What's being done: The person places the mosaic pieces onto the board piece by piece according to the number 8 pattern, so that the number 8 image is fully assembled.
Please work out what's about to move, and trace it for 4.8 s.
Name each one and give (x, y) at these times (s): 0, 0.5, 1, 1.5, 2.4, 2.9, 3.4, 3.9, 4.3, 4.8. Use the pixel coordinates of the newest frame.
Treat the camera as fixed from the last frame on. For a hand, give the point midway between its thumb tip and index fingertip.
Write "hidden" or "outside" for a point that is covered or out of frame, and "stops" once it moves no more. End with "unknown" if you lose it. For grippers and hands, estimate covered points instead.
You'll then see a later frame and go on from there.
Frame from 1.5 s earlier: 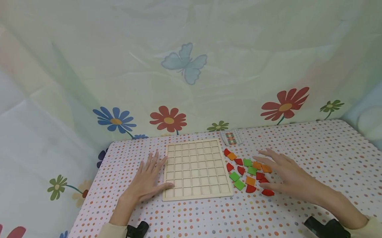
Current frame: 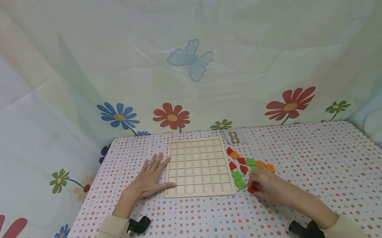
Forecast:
red quarter-circle tile: (252, 190) (253, 189) (236, 168) (203, 153) (189, 148) stops
right hand: (259, 193) (259, 193) (244, 171) (212, 154) (196, 146) (195, 148) (195, 150) (197, 150) (228, 166) (261, 181)

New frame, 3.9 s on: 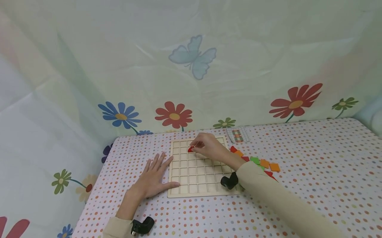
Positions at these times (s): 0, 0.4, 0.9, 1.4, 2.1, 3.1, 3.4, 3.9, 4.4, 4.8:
orange square tile: (258, 177) (258, 177) (258, 177) (259, 177) (258, 178) (259, 175) (240, 160) (206, 150) (199, 147) (198, 148)
right hand: (200, 149) (232, 166) (265, 181) (264, 181) (263, 180) (264, 176) (248, 161) (214, 150) (206, 146) (205, 147)

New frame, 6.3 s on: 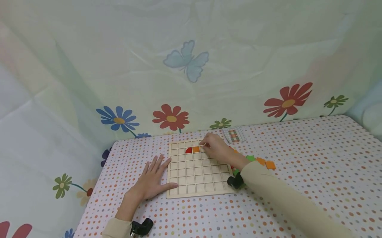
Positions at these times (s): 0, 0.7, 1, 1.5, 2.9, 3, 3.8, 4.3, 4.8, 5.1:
red quarter-circle tile: (272, 189) (272, 189) (271, 189) (271, 189) (238, 166) (234, 160) (213, 149) (204, 146) stops
right hand: (210, 148) (269, 186) (278, 191) (278, 192) (248, 167) (244, 163) (220, 150) (211, 145) stops

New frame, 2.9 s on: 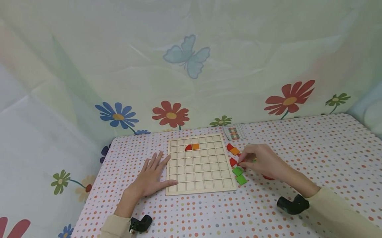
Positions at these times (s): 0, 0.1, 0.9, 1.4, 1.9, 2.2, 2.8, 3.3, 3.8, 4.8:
red quarter-circle tile: (238, 164) (234, 158) (213, 147) (204, 143) stops
right hand: (248, 165) (243, 161) (220, 148) (211, 143) (209, 144) (209, 144) (209, 144) (211, 145) (230, 164) (246, 185)

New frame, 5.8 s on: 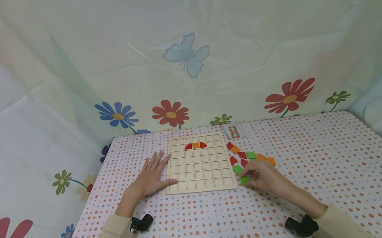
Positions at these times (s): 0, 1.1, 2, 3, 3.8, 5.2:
green square tile: (245, 180) (192, 150) (188, 153) stops
right hand: (250, 183) (199, 150) (194, 152) (195, 153) (236, 167) (246, 174)

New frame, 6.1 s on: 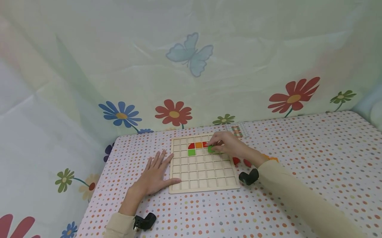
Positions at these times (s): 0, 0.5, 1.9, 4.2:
orange square tile: (274, 159) (274, 159) (274, 159) (278, 166)
right hand: (218, 148) (213, 150) (223, 149) (281, 170)

